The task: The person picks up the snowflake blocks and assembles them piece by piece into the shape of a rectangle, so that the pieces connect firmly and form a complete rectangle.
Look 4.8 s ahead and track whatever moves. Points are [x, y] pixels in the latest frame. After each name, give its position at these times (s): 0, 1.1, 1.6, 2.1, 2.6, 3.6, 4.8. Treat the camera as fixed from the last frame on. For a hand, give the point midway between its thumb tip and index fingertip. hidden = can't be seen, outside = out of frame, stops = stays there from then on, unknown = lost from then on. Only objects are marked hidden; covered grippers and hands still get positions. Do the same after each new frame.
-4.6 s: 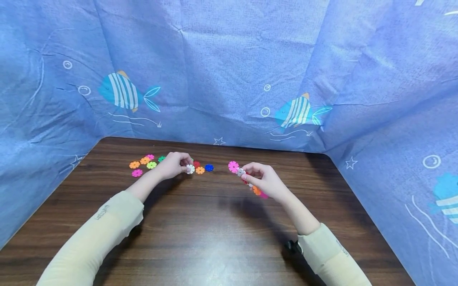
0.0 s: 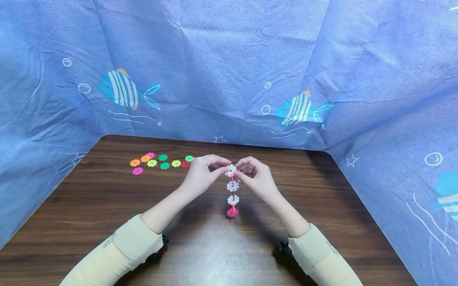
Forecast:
pink, white, red and orange snowflake block chain: [233, 193] [243, 193] [242, 194] [243, 193] [244, 194] [242, 193] [234, 191]
white snowflake block: [230, 170] [240, 168] [239, 169] [240, 168] [242, 169] [240, 168] [235, 165]
orange snowflake block: hidden [201, 169] [202, 170] [201, 173] [204, 172] [213, 161] [224, 165]
left hand: [229, 166] [201, 165] [201, 170] [198, 173] [199, 171] [210, 161] [221, 167]

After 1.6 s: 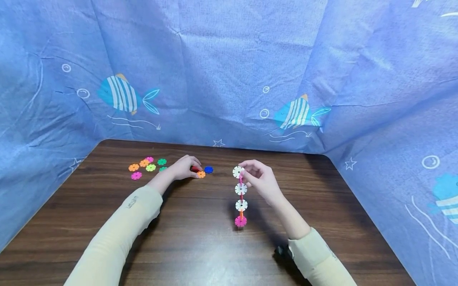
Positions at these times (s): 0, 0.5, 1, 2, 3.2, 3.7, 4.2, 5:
pink, white, red and orange snowflake block chain: [241, 198] [242, 197] [243, 198] [241, 197] [233, 195] [230, 198] stops
orange snowflake block: [201, 174] [200, 177] [203, 175] [212, 165] [223, 169] stops
left hand: [200, 174] [197, 177] [198, 175] [209, 165] [220, 171] [222, 172] stops

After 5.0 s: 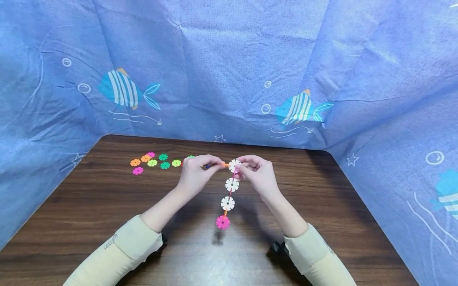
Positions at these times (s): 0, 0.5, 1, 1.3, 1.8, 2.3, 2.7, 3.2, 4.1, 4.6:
pink, white, red and orange snowflake block chain: [230, 195] [231, 193] [232, 196] [232, 196] [238, 188] [246, 187] stops
white snowflake block: [235, 166] [236, 165] [235, 167] [234, 168] [242, 164] [248, 162] [247, 164] [247, 165] stops
orange snowflake block: [225, 165] [226, 164] [226, 167] [225, 169] [232, 165] [238, 163] [237, 165] [238, 167] stops
left hand: [224, 166] [223, 165] [225, 167] [225, 169] [217, 159] [210, 158] [210, 165] [211, 167] [207, 162] [212, 157]
right hand: [236, 164] [238, 163] [236, 164] [235, 165] [242, 162] [248, 162] [246, 163] [245, 164] [242, 167] [241, 171]

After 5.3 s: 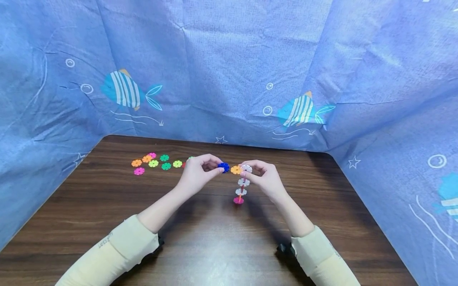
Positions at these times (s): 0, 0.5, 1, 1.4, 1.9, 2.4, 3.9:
orange snowflake block: [236, 169] [236, 169] [235, 169] [235, 171] [237, 167] [240, 164] [244, 164]
blue snowflake block: [223, 168] [227, 168] [226, 168] [226, 170] [227, 167] [231, 164] [236, 163]
left hand: [223, 168] [227, 168] [227, 168] [227, 171] [221, 165] [210, 157] [197, 170]

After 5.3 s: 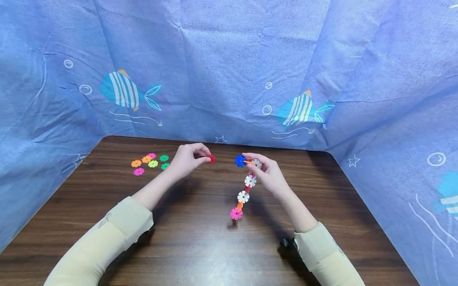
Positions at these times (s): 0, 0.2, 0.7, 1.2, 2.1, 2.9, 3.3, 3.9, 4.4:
pink, white, red and orange snowflake block chain: [248, 189] [248, 190] [245, 192] [241, 195] [241, 198] [244, 197] [244, 198] [242, 199] [245, 197]
white snowflake block: [256, 164] [257, 165] [253, 165] [250, 169] [250, 171] [253, 169] [252, 171] [250, 170] [254, 170]
orange snowflake block: [248, 162] [248, 163] [245, 163] [242, 168] [241, 170] [244, 169] [244, 170] [242, 170] [246, 169]
blue snowflake block: [240, 161] [240, 161] [236, 162] [233, 165] [232, 168] [235, 166] [235, 167] [233, 168] [237, 167]
red snowflake block: [211, 159] [214, 158] [222, 160] [227, 164] stops
left hand: [210, 158] [213, 157] [220, 160] [226, 165] [225, 168] [223, 164] stops
right hand: [246, 160] [246, 161] [241, 162] [236, 166] [233, 170] [236, 169] [236, 169] [234, 169] [238, 168]

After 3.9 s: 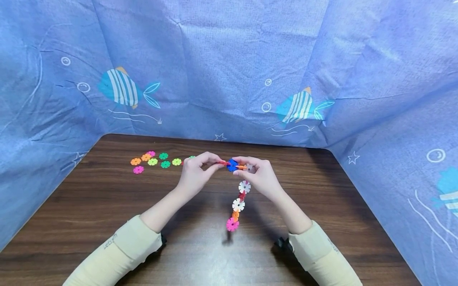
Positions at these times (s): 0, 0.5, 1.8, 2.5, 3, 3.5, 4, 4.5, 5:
pink, white, red and orange snowflake block chain: [242, 196] [245, 194] [249, 187] [250, 187] [250, 188] [248, 188] [246, 189] stops
light green snowflake block: [192, 157] [192, 157] [192, 157] [191, 160] [192, 158] [201, 155] [212, 157] [216, 162] [217, 163]
left hand: [223, 164] [221, 163] [192, 159] [193, 162] [195, 159] [202, 153] [211, 154] [216, 158] [217, 159]

